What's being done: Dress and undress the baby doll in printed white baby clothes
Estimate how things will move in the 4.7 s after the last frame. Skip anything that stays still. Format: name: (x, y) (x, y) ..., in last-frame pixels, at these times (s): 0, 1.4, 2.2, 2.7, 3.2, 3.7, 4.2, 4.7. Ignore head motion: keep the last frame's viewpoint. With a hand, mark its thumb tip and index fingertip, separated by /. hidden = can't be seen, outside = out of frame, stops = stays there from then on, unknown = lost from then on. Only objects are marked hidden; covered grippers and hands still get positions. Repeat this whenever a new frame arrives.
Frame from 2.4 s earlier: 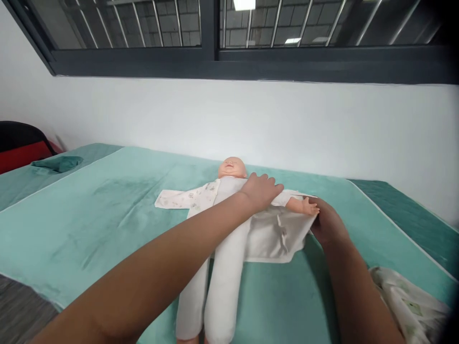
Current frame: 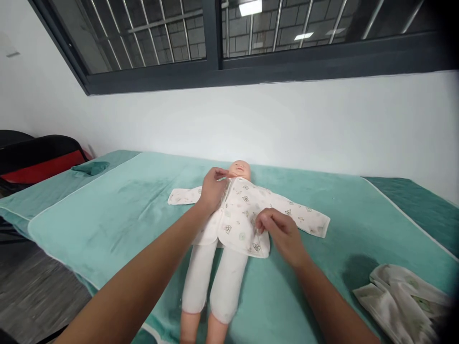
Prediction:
printed white baby shirt: (240, 212) (230, 203) (209, 238) stops
printed white baby pants: (403, 304) (403, 304) (403, 304) (357, 281) outside outside outside outside
left hand: (227, 180)/(226, 176) (208, 210)/(211, 204) (206, 229)/(208, 228) (196, 240)/(199, 237) outside unknown
right hand: (261, 215)/(258, 230) (270, 223)/(271, 214) (362, 340)/(382, 326) (386, 317)/(374, 300) unknown

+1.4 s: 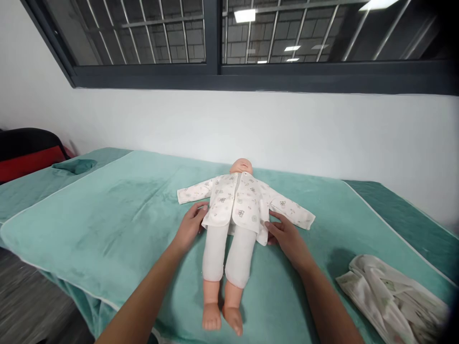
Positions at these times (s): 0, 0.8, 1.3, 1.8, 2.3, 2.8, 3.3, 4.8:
printed white baby shirt: (238, 201) (229, 215) stops
printed white baby pants: (393, 298) (393, 298) (340, 270) outside outside outside outside outside
left hand: (207, 209)/(209, 204) (205, 228)/(206, 227) (197, 239)/(199, 236) outside unknown
right hand: (265, 221)/(266, 213) (344, 320)/(360, 306) (364, 295)/(354, 283) unknown

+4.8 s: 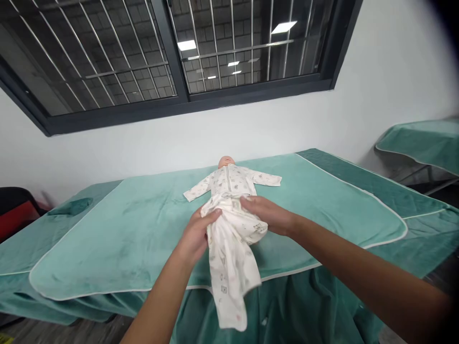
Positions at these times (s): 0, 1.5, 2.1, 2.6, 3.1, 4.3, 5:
printed white baby pants: (231, 244) (243, 242) (237, 230) (239, 220) (244, 224) (239, 210) (237, 201)
left hand: (225, 213)/(228, 201) (246, 227)/(248, 222) (238, 201)/(238, 200) (246, 184)/(244, 186) (244, 214)/(248, 200) (230, 187)/(232, 183) (232, 189)/(231, 188)
right hand: (238, 205)/(228, 210) (259, 215)/(256, 217) (252, 191)/(249, 194) (256, 194)/(247, 194) (254, 206)/(249, 199) (253, 184)/(254, 182) (235, 188)/(237, 189)

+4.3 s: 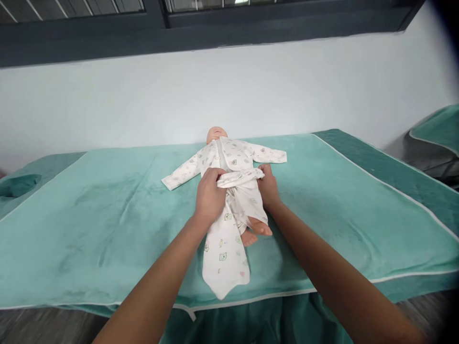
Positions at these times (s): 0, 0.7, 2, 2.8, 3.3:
printed white baby pants: (233, 218) (233, 213) (232, 215) (236, 208) (237, 209)
left hand: (223, 182)/(227, 177) (227, 187)/(225, 184) (222, 189)/(220, 192) (220, 189)/(218, 190) (235, 196)/(229, 190)
right hand: (255, 177)/(258, 175) (230, 187)/(233, 188) (226, 196)/(224, 193) (233, 197)/(226, 191) (233, 178)/(233, 177)

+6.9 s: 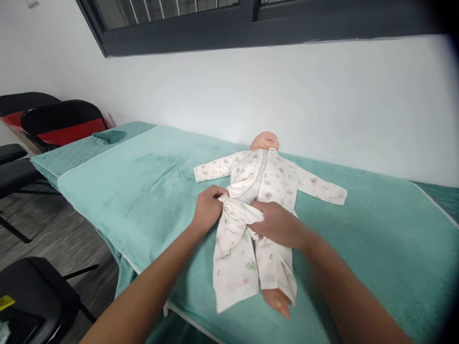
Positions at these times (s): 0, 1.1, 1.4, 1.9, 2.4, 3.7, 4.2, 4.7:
printed white baby shirt: (265, 179) (265, 179) (263, 176) (269, 175) (298, 171) stops
printed white baby pants: (247, 247) (250, 236) (251, 241) (251, 241) (251, 241) (253, 224) (255, 226) (259, 221)
left hand: (225, 203)/(228, 199) (212, 190)/(215, 196) (234, 181)/(232, 184) (226, 175)/(225, 181) (206, 183)/(203, 184) (245, 160)/(239, 165) (237, 181)/(240, 178) (237, 179)/(237, 176)

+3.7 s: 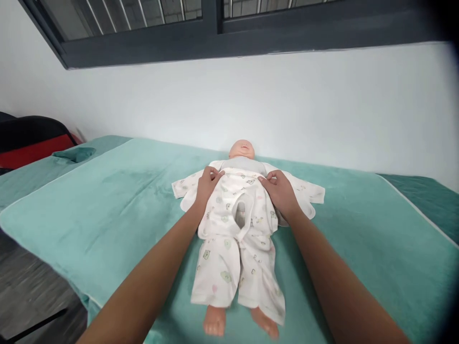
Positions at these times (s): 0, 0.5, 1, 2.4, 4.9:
baby doll: (240, 210) (238, 208) (240, 203) (237, 205) (233, 204)
left hand: (223, 171)/(218, 176) (216, 195)/(219, 191) (216, 193)/(216, 189) (219, 198)/(225, 190) unknown
right hand: (260, 176)/(266, 181) (266, 205)/(265, 200) (261, 193)/(271, 194) unknown

